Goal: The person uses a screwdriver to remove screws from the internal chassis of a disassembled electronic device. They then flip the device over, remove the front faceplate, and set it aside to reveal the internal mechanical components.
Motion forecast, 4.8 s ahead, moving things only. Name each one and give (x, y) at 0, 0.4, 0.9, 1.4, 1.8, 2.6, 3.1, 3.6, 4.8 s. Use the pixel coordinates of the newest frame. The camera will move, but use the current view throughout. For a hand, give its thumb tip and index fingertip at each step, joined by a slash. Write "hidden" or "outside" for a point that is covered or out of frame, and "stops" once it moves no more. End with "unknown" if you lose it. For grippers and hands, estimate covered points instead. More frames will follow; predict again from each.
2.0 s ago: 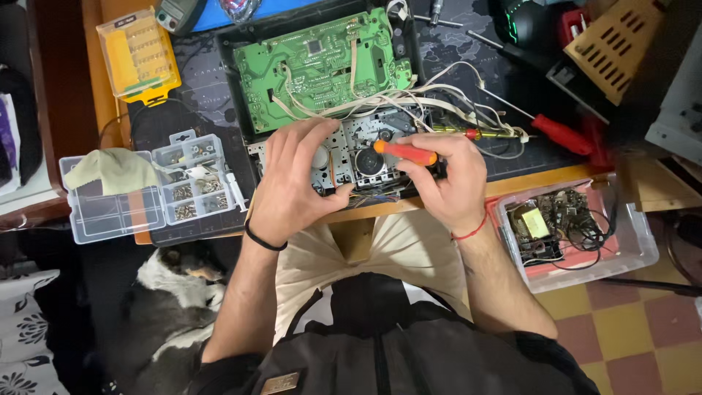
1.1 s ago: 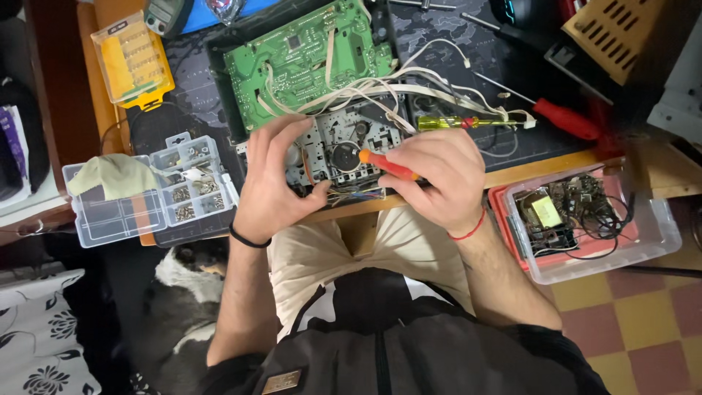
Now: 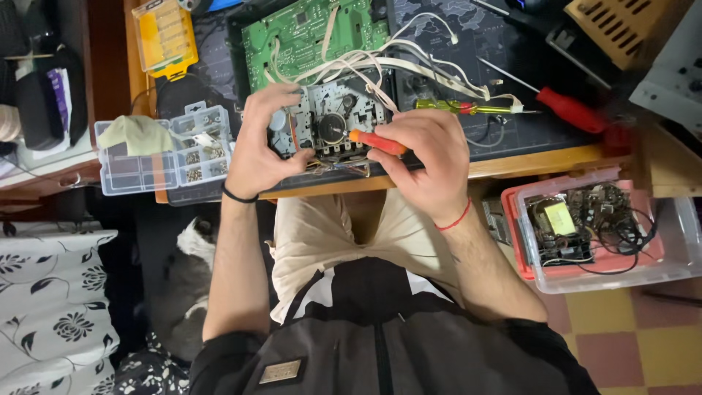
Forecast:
small orange-handled screwdriver: (374, 140) (379, 147) (382, 142) (372, 132) (367, 124) (391, 130) (384, 133) (389, 130) (408, 128)
left hand: (319, 145)/(300, 97) (308, 148)/(300, 118) (309, 150)/(306, 120) (310, 147)/(305, 122) (315, 153)/(326, 138) (322, 152)/(325, 141) (322, 153)/(324, 139) (331, 152)/(324, 126) (349, 141)/(336, 126)
right hand: (369, 145)/(376, 131) (376, 153)/(383, 137) (380, 143)/(389, 134) (370, 136)/(383, 124) (366, 124)/(376, 109) (388, 130)/(401, 115) (383, 133)/(394, 119) (386, 130)/(397, 115) (412, 129)/(421, 116)

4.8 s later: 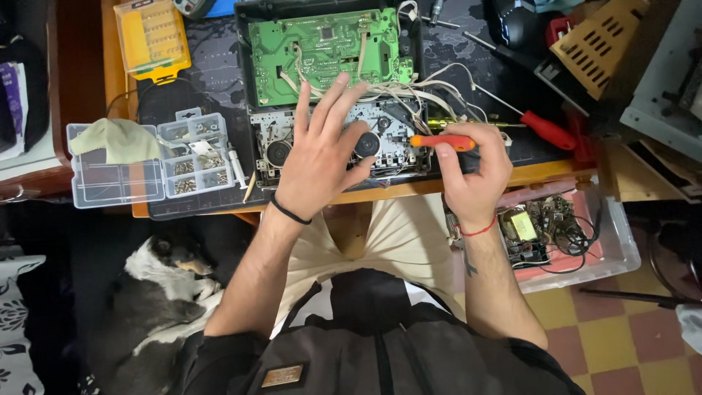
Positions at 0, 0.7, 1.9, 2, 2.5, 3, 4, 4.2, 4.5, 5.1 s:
small orange-handled screwdriver: (439, 142) (447, 145) (441, 147) (441, 147) (439, 147) (435, 148) (417, 159) (415, 159) (411, 162) (422, 158)
left hand: (374, 152)/(362, 138) (373, 156)/(355, 141) (380, 162)/(364, 140) (381, 164)/(353, 143) (384, 167)/(356, 141) (390, 171)/(373, 139) (358, 157)/(366, 134) stops
right hand: (444, 142)/(450, 131) (450, 148)/(458, 137) (444, 149)/(453, 136) (443, 149)/(452, 136) (441, 149)/(448, 137) (438, 151)/(445, 138) (418, 159)/(424, 143) (416, 158)/(422, 146) (410, 160)/(416, 152) (416, 158)/(428, 141)

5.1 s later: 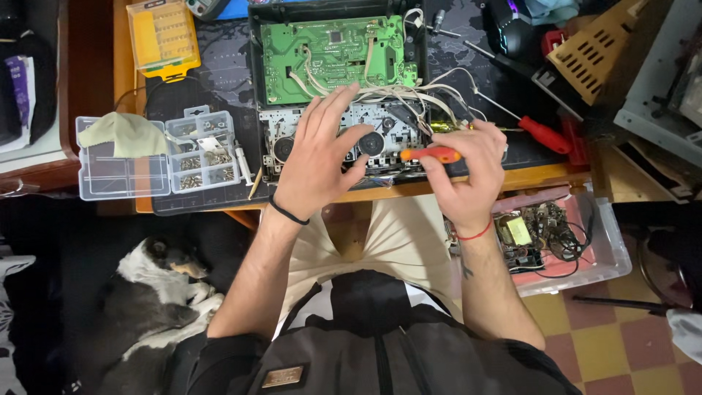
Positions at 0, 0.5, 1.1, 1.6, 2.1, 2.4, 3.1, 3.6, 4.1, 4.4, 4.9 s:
small orange-handled screwdriver: (428, 155) (451, 138) (452, 144) (461, 143) (465, 143) (471, 137) (506, 175) (530, 181) (529, 131) (511, 129) (507, 125)
left hand: (362, 159)/(368, 130) (365, 157)/(369, 129) (376, 146)/(387, 126) (398, 158)/(398, 156) (401, 149)/(400, 154) (401, 151)/(397, 156) (392, 189)/(375, 127) (387, 167)/(373, 127) (392, 168)/(376, 130) stops
right hand: (422, 155)/(434, 139) (451, 139)/(465, 123) (448, 142)/(462, 126) (461, 140)/(475, 126) (467, 142)/(482, 130) (468, 140)/(492, 138) (512, 174)/(524, 185) (533, 180)/(538, 190) (539, 137)/(535, 127) (519, 133)/(514, 121) (510, 127)/(514, 123)

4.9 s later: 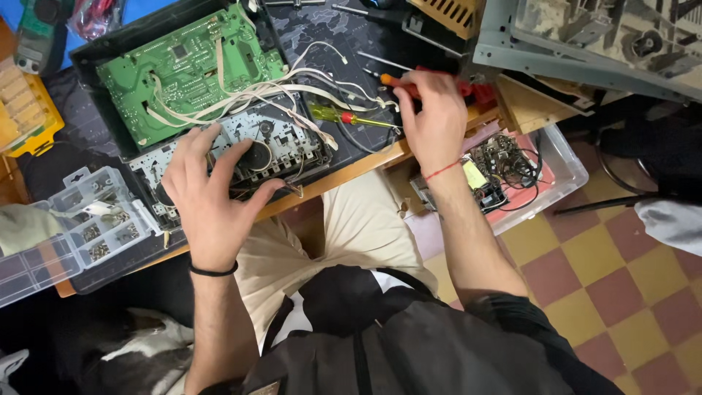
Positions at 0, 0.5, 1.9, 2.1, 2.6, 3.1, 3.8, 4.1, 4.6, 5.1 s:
yellow translucent screwdriver with red band: (346, 117) (346, 117) (315, 172) (280, 174) (334, 109) (362, 138) (356, 156) (359, 155) stops
left hand: (284, 178)/(249, 144) (282, 178)/(247, 145) (292, 205)/(275, 166) (237, 197)/(222, 182) (237, 171)/(215, 148) (259, 176)/(221, 137) (258, 171)/(229, 141) stops
right hand: (400, 89)/(403, 84) (409, 132)/(407, 134) (347, 167)/(362, 169) (304, 177)/(318, 171) (291, 136)/(301, 132) (320, 143)/(320, 142) (307, 159)/(308, 159) (312, 158)/(315, 159) stops

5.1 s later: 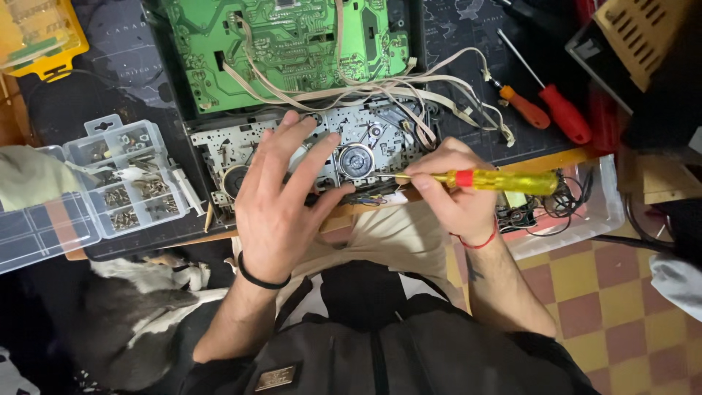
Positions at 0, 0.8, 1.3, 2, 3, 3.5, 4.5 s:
yellow translucent screwdriver with red band: (464, 179) (470, 206) (454, 221) (430, 242) (437, 245) (441, 229) (424, 237)
left hand: (354, 181)/(334, 138) (354, 181)/(332, 138) (360, 188)/(334, 138) (363, 203)/(333, 136) (361, 198)/(333, 138) (348, 184)/(333, 142) (334, 184)/(331, 141)
right hand: (413, 175)/(409, 175) (421, 194)/(416, 192) (413, 203)/(407, 200) (392, 212)/(391, 210) (402, 220)/(398, 209) (405, 209)/(397, 206) (388, 217)/(383, 213)

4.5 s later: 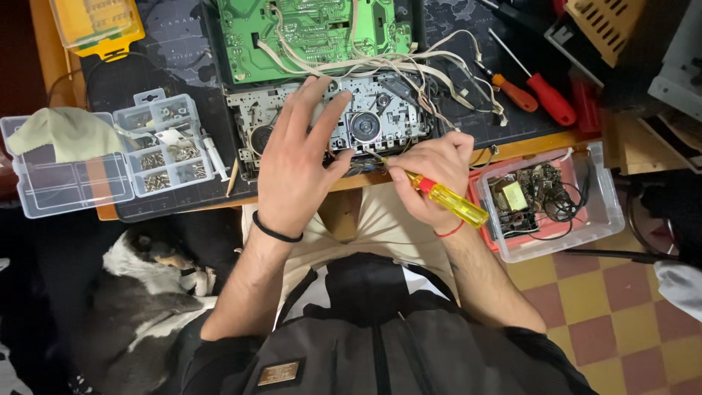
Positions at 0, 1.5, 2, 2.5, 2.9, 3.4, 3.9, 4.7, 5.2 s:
yellow translucent screwdriver with red band: (426, 185) (449, 175) (449, 177) (432, 179) (454, 176) (456, 174) (464, 174) (472, 179) (484, 181)
left hand: (346, 144)/(346, 97) (363, 148)/(365, 86) (363, 154)/(363, 84) (367, 151)/(362, 86) (365, 147)/(371, 84) (365, 148)/(362, 71) (366, 156)/(358, 76) (381, 145)/(382, 83) (379, 147)/(380, 85)
right hand: (394, 165)/(389, 167) (419, 155)/(411, 163) (418, 158)/(411, 165) (400, 162)/(392, 166) (419, 156)/(412, 161) (424, 156)/(419, 164) (432, 154)/(427, 164) (441, 157)/(433, 166) (452, 158)/(443, 167)

